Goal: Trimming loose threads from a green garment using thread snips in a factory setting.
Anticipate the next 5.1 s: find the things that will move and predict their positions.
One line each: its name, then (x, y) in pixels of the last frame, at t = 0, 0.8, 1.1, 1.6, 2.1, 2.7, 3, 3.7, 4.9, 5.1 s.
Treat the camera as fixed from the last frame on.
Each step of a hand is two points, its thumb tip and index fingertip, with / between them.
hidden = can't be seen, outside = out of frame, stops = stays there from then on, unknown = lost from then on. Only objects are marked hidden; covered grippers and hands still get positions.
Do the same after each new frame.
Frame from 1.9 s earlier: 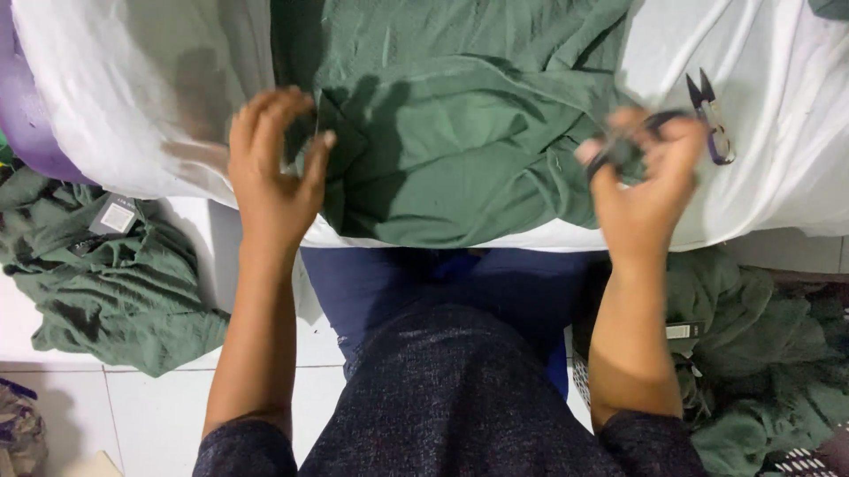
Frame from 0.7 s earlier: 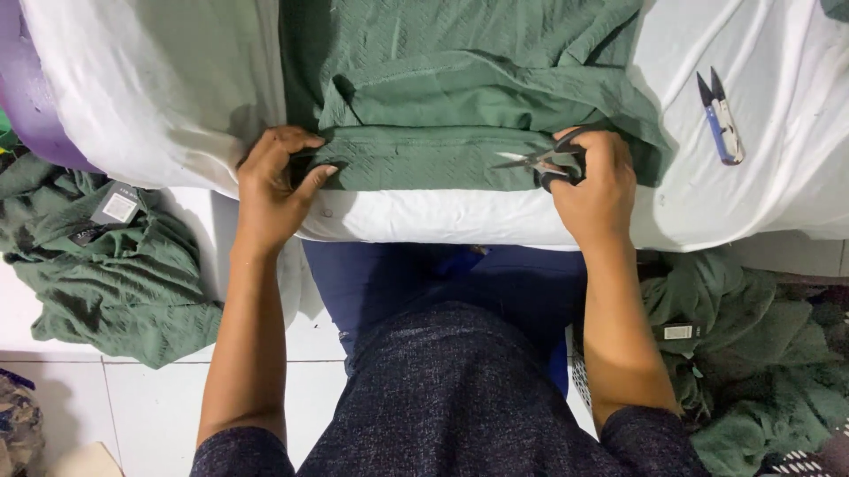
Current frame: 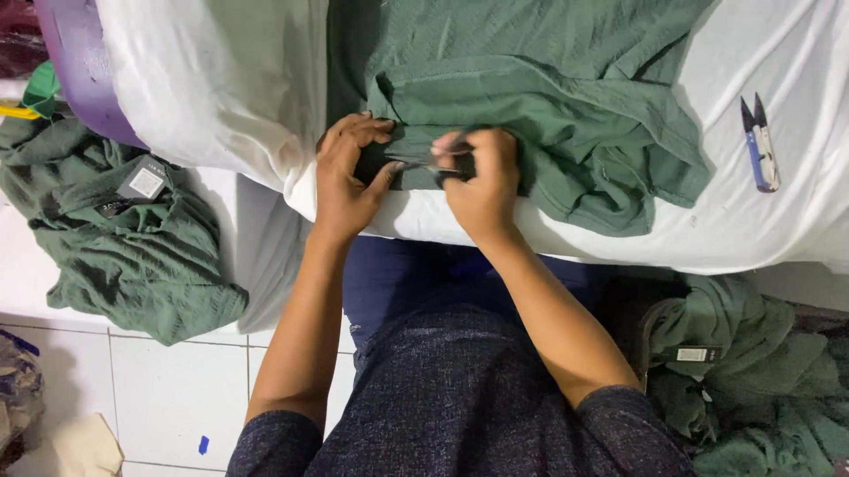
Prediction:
green textured shirt: (504, 93) (509, 89) (508, 87) (508, 87) (510, 85) (523, 85) (523, 85) (520, 80) (539, 77) (540, 75)
black-handled scissors: (440, 159) (458, 192) (611, 212) (676, 194) (620, 253) (672, 176) (669, 193) (565, 199) (722, 239) (690, 228)
left hand: (399, 157)/(387, 136) (395, 156)/(394, 157) (405, 233)/(407, 243) (453, 268)/(445, 256) (575, 174)/(589, 157) (553, 244)/(541, 249) (465, 279)/(453, 279) (499, 199)/(515, 158) (634, 177)/(638, 180) (601, 172)/(610, 176)
right hand: (442, 150)/(455, 149) (460, 191)/(469, 182) (580, 191)/(604, 197) (635, 179)/(676, 188) (579, 261)/(602, 254) (642, 167)/(674, 177) (637, 171)/(675, 179) (540, 196)/(552, 199) (659, 227)/(742, 199) (638, 220)/(688, 188)

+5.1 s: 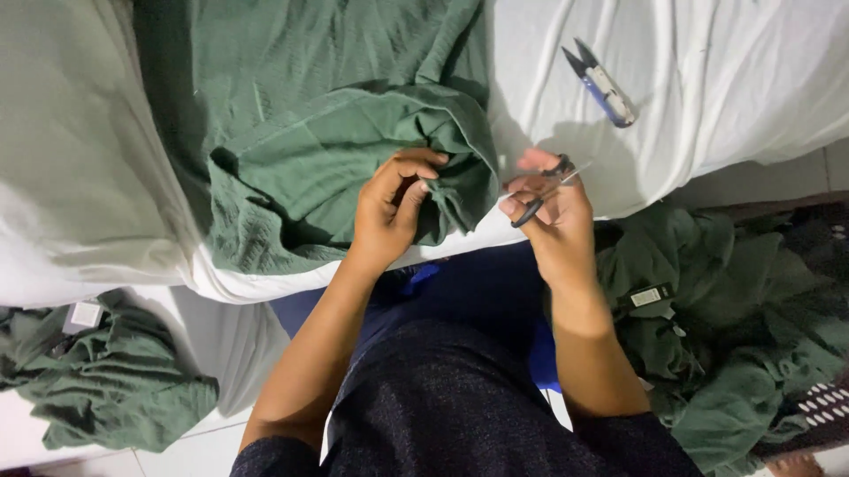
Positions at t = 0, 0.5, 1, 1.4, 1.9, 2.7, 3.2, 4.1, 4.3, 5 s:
green textured shirt: (325, 113) (320, 124) (318, 128) (310, 126) (311, 132) (313, 127) (311, 127) (311, 128) (310, 129) (304, 131)
black-handled scissors: (548, 192) (468, 193) (474, 186) (462, 203) (473, 210) (473, 238) (460, 229) (445, 229) (440, 230) (439, 196)
left hand: (428, 176)/(437, 176) (376, 200)/(370, 195) (391, 202)/(393, 201) (364, 211)/(372, 221) (388, 231)/(380, 207) (402, 228)/(393, 211) (404, 224)/(396, 198) (395, 212)/(405, 200) (401, 212)/(409, 199) (402, 210)/(397, 194)
right hand: (498, 202)/(534, 154) (438, 199)/(464, 182) (439, 194)/(469, 179) (438, 221)/(460, 212) (442, 223)/(455, 206) (436, 232)/(466, 223) (428, 230)/(457, 219) (454, 255)/(465, 242) (446, 256)/(455, 245) (410, 201)/(430, 182)

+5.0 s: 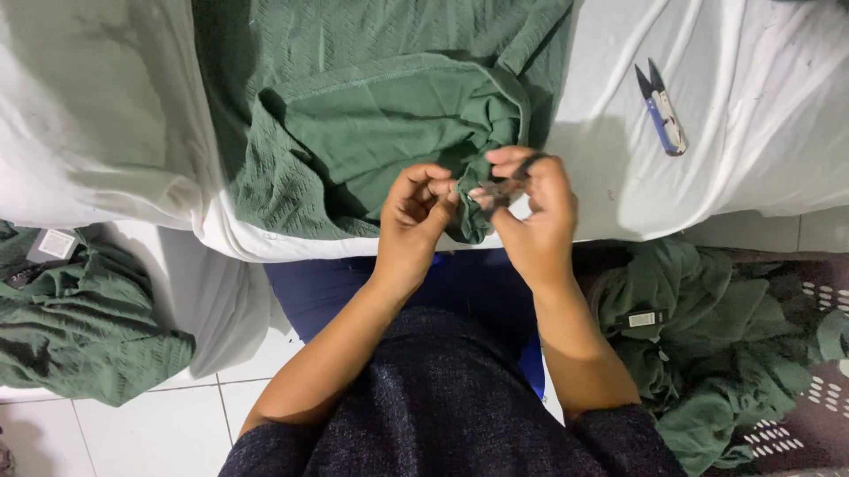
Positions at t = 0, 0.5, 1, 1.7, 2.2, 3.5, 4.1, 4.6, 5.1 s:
black-handled scissors: (507, 187) (510, 168) (505, 213) (510, 213) (505, 217) (487, 249) (483, 244) stops
left hand: (455, 193)/(454, 176) (460, 198)/(456, 175) (460, 196)/(454, 169) (458, 196)/(450, 172) (457, 194)/(448, 173) (443, 187)/(433, 179) stops
right hand: (473, 186)/(503, 171) (477, 180)/(509, 172) (510, 231)/(535, 219) (515, 220)/(532, 220) (501, 231)/(525, 230) (481, 264)/(509, 269) (478, 266)/(500, 271) (468, 263)/(498, 272) (476, 263)/(498, 274)

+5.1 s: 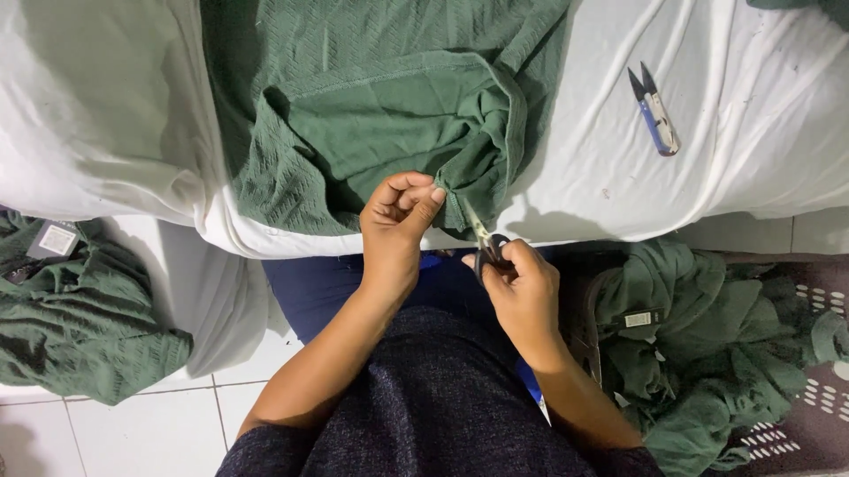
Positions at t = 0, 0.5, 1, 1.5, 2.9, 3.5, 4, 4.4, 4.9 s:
green textured shirt: (381, 90) (380, 91) (382, 85) (382, 89) (380, 89) (382, 87) (378, 87) (386, 79) (388, 60)
black-handled scissors: (483, 238) (484, 239) (511, 213) (545, 199) (539, 232) (514, 238) (518, 223) (532, 203) (517, 136)
left hand: (442, 189)/(430, 181) (445, 193)/(432, 181) (458, 240)/(464, 182) (475, 201)/(481, 185) (430, 188)/(440, 186) (429, 186)/(439, 183) (434, 194)/(441, 190) (437, 212)/(459, 210) (275, 134)/(258, 118)
right hand: (474, 260)/(495, 271) (472, 257)/(501, 266) (479, 212)/(513, 203) (497, 207)/(525, 196) (497, 233)/(532, 220) (480, 222)/(516, 224) (486, 206)/(507, 205) (509, 205)/(550, 195) (495, 145)/(536, 115)

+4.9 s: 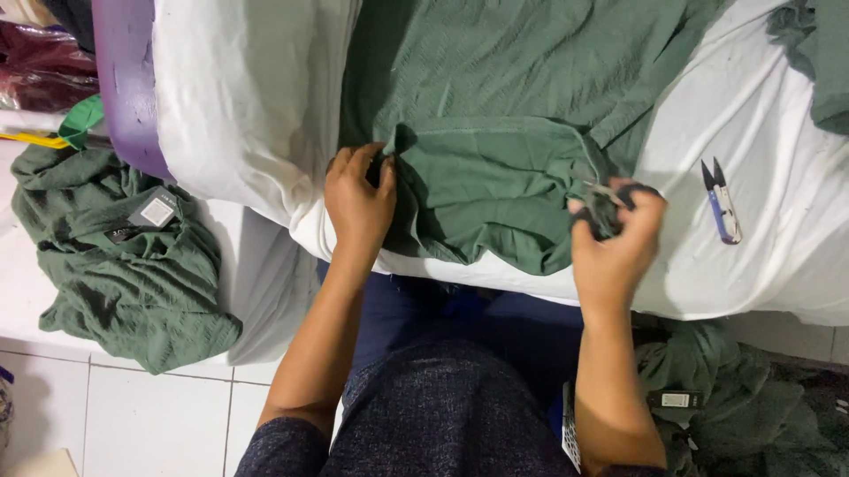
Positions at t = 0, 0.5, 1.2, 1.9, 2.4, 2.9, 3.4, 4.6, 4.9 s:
green textured shirt: (504, 119) (506, 111) (499, 128) (495, 134) (504, 132) (502, 131) (495, 138) stops
black-handled scissors: (604, 201) (496, 183) (589, 238) (481, 241) (476, 196) (485, 245) (479, 221) (423, 210) (449, 268)
left hand: (388, 161)/(379, 146) (462, 249)/(472, 244) (449, 251)/(417, 225) (424, 237)/(426, 232) (409, 217)/(418, 235) (397, 203)/(417, 224) (342, 197)/(385, 203) (349, 215)/(346, 194) (331, 215)/(324, 187)
right hand: (579, 205)/(626, 187) (500, 196)/(512, 159) (568, 222)/(593, 226) (459, 234)/(468, 226) (447, 200)/(478, 188) (440, 248)/(479, 206) (452, 225)/(481, 202) (408, 214)/(431, 198) (434, 287)/(441, 273)

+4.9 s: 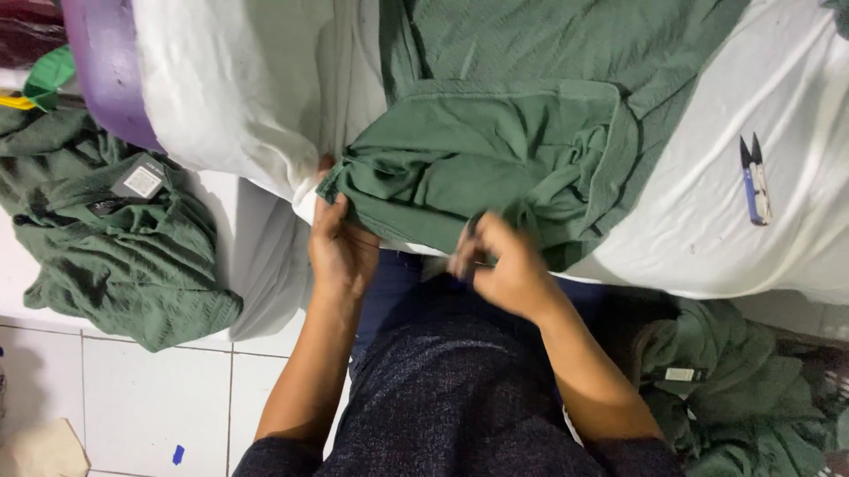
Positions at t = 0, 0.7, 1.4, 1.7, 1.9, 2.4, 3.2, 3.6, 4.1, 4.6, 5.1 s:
green textured shirt: (524, 113) (527, 106) (525, 110) (527, 107) (528, 107) (527, 111) (535, 99) (536, 82) (548, 135) (538, 93) (549, 127)
black-handled scissors: (470, 249) (512, 261) (480, 179) (402, 204) (399, 189) (440, 255) (610, 193) (625, 197) (772, 284) (685, 173) (746, 238)
left hand: (341, 190)/(331, 159) (415, 189)/(411, 169) (383, 251)/(378, 260) (378, 222)/(374, 218) (372, 209)/(367, 191) (337, 227)/(336, 218) (377, 245)/(369, 236) (387, 154)/(374, 130) (277, 271)/(290, 244) (352, 153)/(340, 130) (324, 231)/(328, 217)
right hand: (452, 268)/(462, 255) (469, 268)/(493, 250) (459, 188)/(485, 173) (394, 208)/(405, 191) (389, 194)/(411, 181) (429, 258)/(433, 247) (591, 192)/(638, 190) (601, 203)/(648, 197) (732, 289)/(743, 274) (660, 180)/(702, 176) (720, 220)/(745, 232)

